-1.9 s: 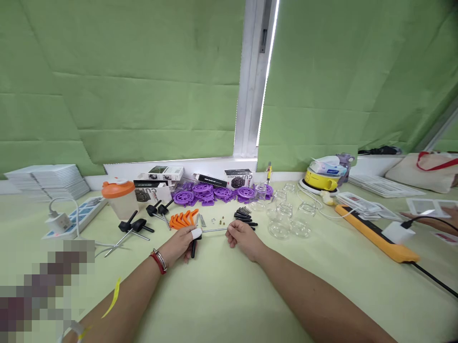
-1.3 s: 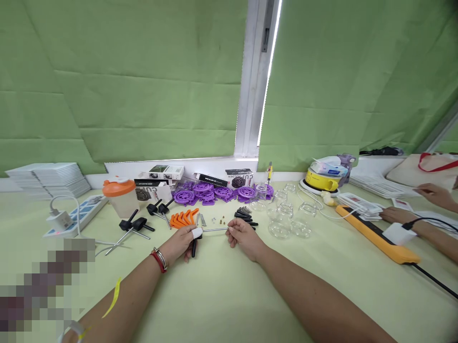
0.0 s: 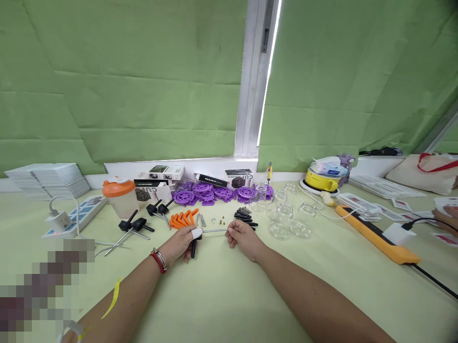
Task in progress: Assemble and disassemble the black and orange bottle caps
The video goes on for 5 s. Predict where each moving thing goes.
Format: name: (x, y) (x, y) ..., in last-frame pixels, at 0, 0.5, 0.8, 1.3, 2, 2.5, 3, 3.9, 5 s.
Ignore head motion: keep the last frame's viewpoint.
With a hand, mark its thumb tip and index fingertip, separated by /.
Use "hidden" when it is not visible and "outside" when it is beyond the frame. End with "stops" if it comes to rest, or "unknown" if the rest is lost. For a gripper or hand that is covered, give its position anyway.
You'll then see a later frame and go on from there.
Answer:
right hand: (226, 228)/(229, 232) (227, 225)/(229, 233) (227, 225)/(228, 232) (226, 227)/(229, 232) (226, 229)/(229, 230) (226, 227)/(229, 234) (225, 228)/(228, 230) (225, 229)/(228, 234) (220, 243)/(217, 229)

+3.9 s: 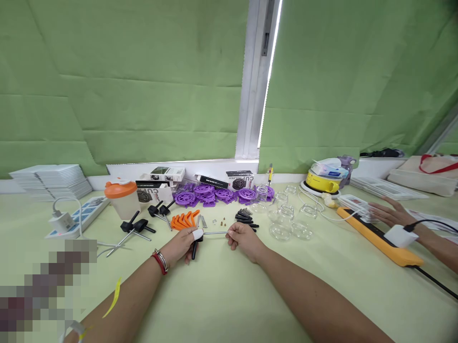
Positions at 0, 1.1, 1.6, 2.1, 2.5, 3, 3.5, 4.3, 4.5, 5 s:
black crank handle with metal shaft: (204, 234) (205, 236) (213, 254) (267, 249) (303, 247) (305, 242) (310, 242) stops
black crank handle with metal shaft: (165, 212) (165, 212) (165, 212) (165, 212) (165, 212) (165, 212) (161, 213) (209, 238) (209, 239) (201, 240)
left hand: (205, 230)/(200, 240) (208, 232)/(203, 242) (217, 240)/(218, 251) (213, 240)/(209, 244) (200, 234)/(199, 236) (165, 232)/(172, 229) (161, 223)/(171, 217) (203, 240)/(216, 229) (206, 244)/(211, 232) (206, 247)/(200, 244)
right hand: (226, 230)/(229, 235) (221, 244)/(218, 230) (216, 253)/(209, 241) (275, 253)/(266, 248) (313, 252)/(304, 246) (316, 246)/(307, 238) (263, 241)/(259, 237) (209, 234)/(214, 243) (216, 234)/(219, 241) (228, 222)/(225, 225)

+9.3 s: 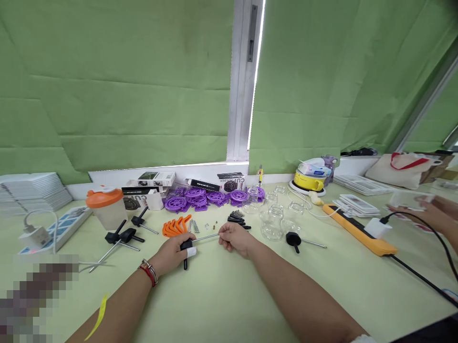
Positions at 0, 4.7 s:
right hand: (219, 234)/(220, 234) outside

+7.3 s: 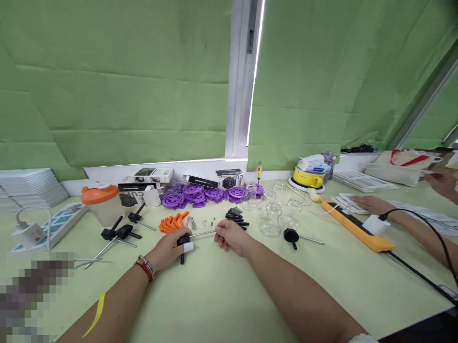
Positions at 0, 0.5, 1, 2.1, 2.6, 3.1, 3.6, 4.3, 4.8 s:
black crank handle with metal shaft: (191, 237) (192, 237) (191, 237) (199, 245) (276, 263) (288, 242) stops
black crank handle with metal shaft: (137, 219) (137, 219) (137, 219) (137, 219) (137, 219) (137, 214) (160, 232) (193, 246) (194, 245)
left hand: (193, 244)/(193, 240) (193, 244)/(192, 239) (193, 243)/(191, 241) (190, 241)/(193, 232) (149, 231)/(155, 232) (151, 224)/(158, 220) (190, 237)/(205, 224) (197, 243)/(195, 230) (197, 254)/(193, 254)
right hand: (215, 227)/(216, 232) (215, 228)/(216, 230) (214, 227)/(216, 235) (209, 240)/(208, 246) (287, 262)/(286, 270) (301, 248)/(299, 246) (239, 252)/(233, 243) (216, 228)/(215, 234) (217, 220)/(215, 224)

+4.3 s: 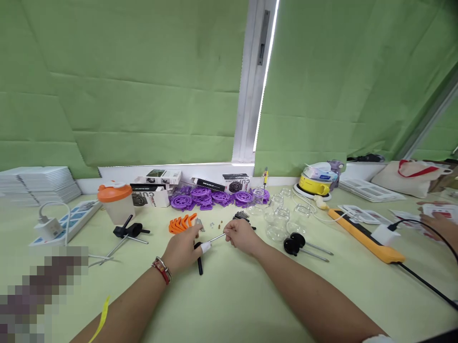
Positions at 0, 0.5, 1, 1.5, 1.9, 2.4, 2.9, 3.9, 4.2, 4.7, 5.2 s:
left hand: (206, 244)/(204, 232) (206, 255)/(202, 255) (204, 256)/(202, 253) (205, 255)/(201, 253) (204, 251)/(200, 251) (207, 249)/(210, 243) (205, 247)/(205, 236) (206, 246)/(204, 243) stops
right hand: (225, 230)/(224, 236) (225, 223)/(222, 226) (224, 228)/(220, 230) (226, 234)/(221, 236) (230, 236)/(227, 238) (228, 233)/(228, 232) (229, 232)/(228, 232) (225, 226)/(227, 238) (226, 230)/(228, 233) (226, 230)/(227, 232) (228, 228)/(229, 235)

